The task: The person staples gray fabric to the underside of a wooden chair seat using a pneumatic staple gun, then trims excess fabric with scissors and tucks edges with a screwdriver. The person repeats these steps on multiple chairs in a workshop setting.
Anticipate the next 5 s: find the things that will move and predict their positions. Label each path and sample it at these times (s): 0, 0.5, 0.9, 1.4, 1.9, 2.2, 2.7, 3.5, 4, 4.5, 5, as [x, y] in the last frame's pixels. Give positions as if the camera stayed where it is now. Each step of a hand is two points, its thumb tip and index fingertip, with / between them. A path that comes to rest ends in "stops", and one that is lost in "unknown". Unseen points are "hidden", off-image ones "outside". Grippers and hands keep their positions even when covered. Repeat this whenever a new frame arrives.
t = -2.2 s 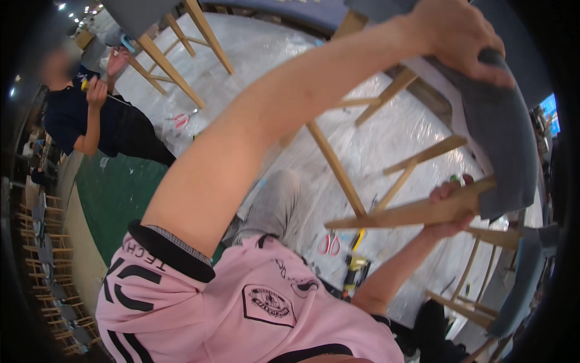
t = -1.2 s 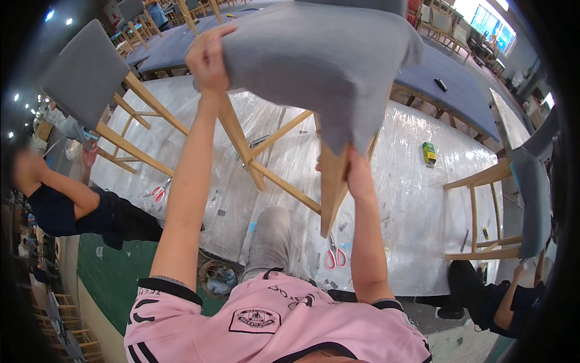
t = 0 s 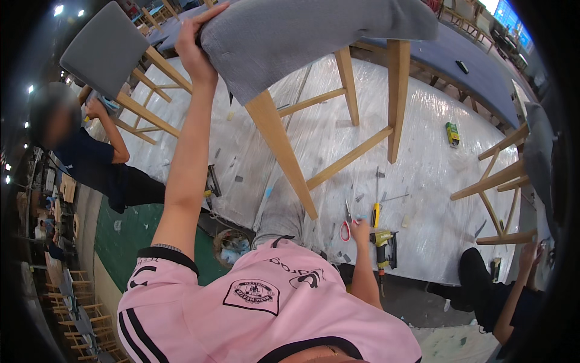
wooden chair with gray upholstery: [313, 45] [317, 39] [296, 43] [303, 48] [304, 56] [305, 61] [307, 50] [301, 32] [301, 36] [311, 36] [310, 33]
red and white scissors: [350, 223] [348, 225] [363, 226] [293, 136] [285, 130] [286, 123] [336, 173] [341, 228] [334, 237] stops
left hand: [194, 26]/[222, 10] [256, 60]/[228, 14] [250, 65]/[211, 6] [248, 85]/[213, 11] unknown
right hand: [352, 223]/[359, 218] [345, 230]/[352, 225] [353, 233]/[366, 207] [279, 164]/[293, 109] [268, 147]/[281, 106] [273, 137]/[282, 107] [324, 169]/[328, 145] [339, 225]/[346, 221] [333, 170]/[330, 166] [258, 85]/[263, 95] [268, 59]/[270, 71]

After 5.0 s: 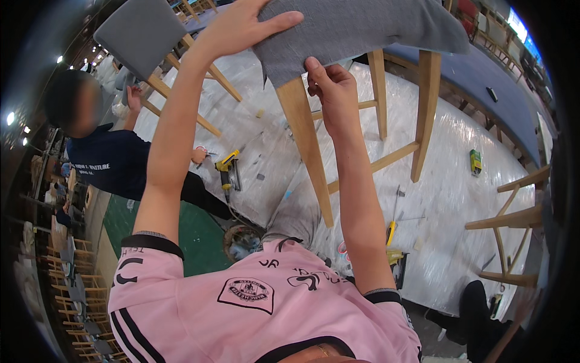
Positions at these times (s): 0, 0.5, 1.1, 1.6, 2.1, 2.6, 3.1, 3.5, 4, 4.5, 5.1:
wooden chair with gray upholstery: [353, 41] [345, 35] [347, 41] [353, 45] [354, 61] [371, 54] [384, 68] [384, 68] [384, 74] hidden hidden
left hand: [297, 17]/outside [300, 32]/outside [345, 6]/outside [320, 30]/outside [288, 75]/outside [304, 109]/[327, 66] unknown
right hand: [309, 61]/[309, 73] [292, 46]/[295, 47] [298, 60]/[300, 68] [306, 68]/[306, 73] [303, 81]/[302, 78] [313, 100]/[325, 79] [310, 106]/[320, 91] [320, 110]/[326, 99] [322, 118]/[325, 113] [375, 249]/[370, 252] [400, 265]/[392, 262]

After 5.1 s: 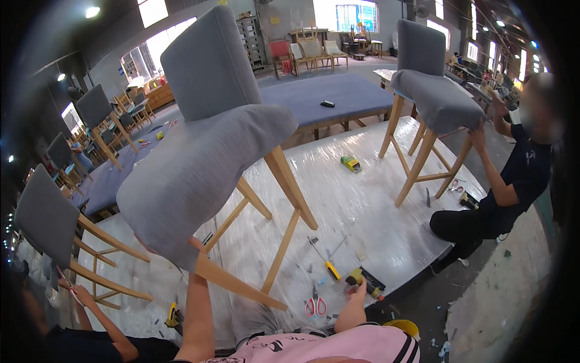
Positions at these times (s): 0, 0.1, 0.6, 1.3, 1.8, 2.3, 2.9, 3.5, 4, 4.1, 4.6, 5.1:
wooden chair with gray upholstery: hidden hidden [205, 167] [203, 177] [200, 172] [182, 172] [195, 147] [196, 153] [193, 162] [183, 175] [179, 179] [180, 186]
red and white scissors: [315, 301] [315, 301] [315, 301] [315, 301] [315, 301] [315, 301] [315, 301] [317, 299] [320, 300] [322, 297] [273, 216] [205, 187]
yellow pneumatic staple gun: [365, 282] [378, 272] [383, 229] [223, 246] [217, 243] [308, 244] [364, 284] [357, 286] stops
right hand: [371, 275]/[364, 280] [382, 267]/[375, 274] [371, 223]/[376, 208] [217, 247]/[203, 228] [218, 254]/[209, 237] [295, 249]/[303, 229] [354, 286]/[349, 296] [316, 300]/[324, 290] [322, 301]/[329, 294] [331, 297]/[333, 290] [306, 220]/[297, 204] [242, 196]/[222, 163]

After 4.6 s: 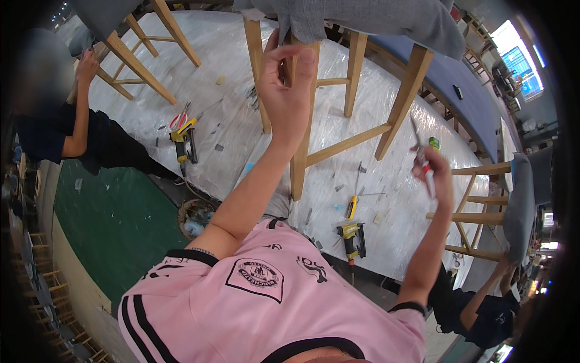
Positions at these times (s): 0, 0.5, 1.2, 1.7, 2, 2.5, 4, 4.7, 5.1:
wooden chair with gray upholstery: [353, 23] [354, 30] [348, 36] [349, 38] [344, 34] [348, 36] [365, 54] [469, 124] [441, 78]
red and white scissors: [423, 159] [421, 76] [407, 55] [408, 63] [400, 61] [400, 67] [383, 235] [461, 275] [464, 263]
left hand: [312, 60]/[293, 41] [327, 76]/[313, 57] [332, 63]/[326, 65] [339, 75]/[333, 70] [336, 75]/[331, 68] [340, 85]/[334, 76] [394, 131]/[375, 83] [462, 192]/[462, 161] [454, 145]/[448, 149]
right hand: [407, 171]/[410, 150] [410, 108]/[408, 58] [403, 84]/[389, 55] [406, 95]/[390, 60] [406, 99]/[388, 60] [400, 106]/[375, 71] [372, 231]/[366, 224] [440, 264]/[454, 248] [443, 254]/[457, 238]

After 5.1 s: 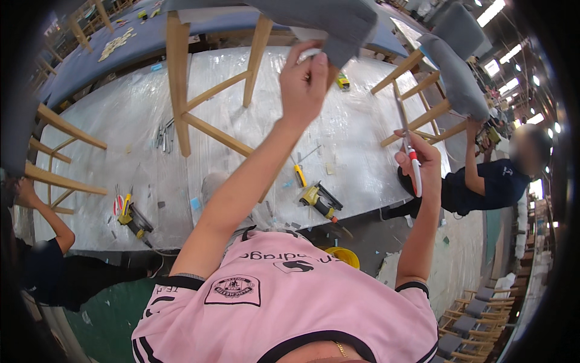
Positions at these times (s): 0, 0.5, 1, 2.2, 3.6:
wooden chair with gray upholstery: [281, 18] [284, 30] [276, 18] [294, 16] [291, 7]
red and white scissors: [409, 147] [371, 132] [351, 114] [407, 117] [403, 96]
left hand: [323, 60]/[324, 68] [352, 77]/[346, 67] [317, 48]/[318, 49] [358, 61]/[354, 72] [362, 79]/[361, 88]
right hand: [391, 155]/[396, 133] [356, 121]/[366, 112] [333, 102]/[342, 99] [401, 131]/[398, 120] [384, 112]/[388, 96]

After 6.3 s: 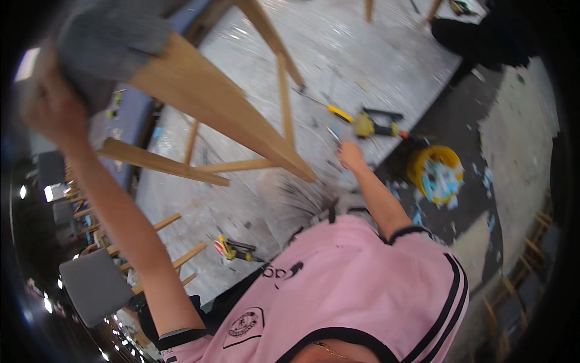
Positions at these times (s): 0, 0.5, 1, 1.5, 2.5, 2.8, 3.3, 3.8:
wooden chair with gray upholstery: [127, 54] [136, 38] [138, 26] [139, 46] [143, 31] [139, 24] stops
red and white scissors: [336, 139] [364, 161] stops
yellow-handled screwdriver: [330, 107] [325, 109] [334, 130] [330, 122] [330, 125] [287, 145] [339, 114] [322, 111]
left hand: [46, 60]/[51, 40] [49, 50]/[64, 27] [131, 12]/outside [132, 49]/[91, 1] [149, 72]/outside [144, 72]/outside stops
right hand: [340, 151]/[342, 146] [335, 120]/[336, 116] [329, 149]/[323, 135] [333, 140]/[316, 113] [341, 131]/[320, 127] [302, 151]/[283, 147] [345, 125]/[325, 121] [334, 117]/[316, 118]

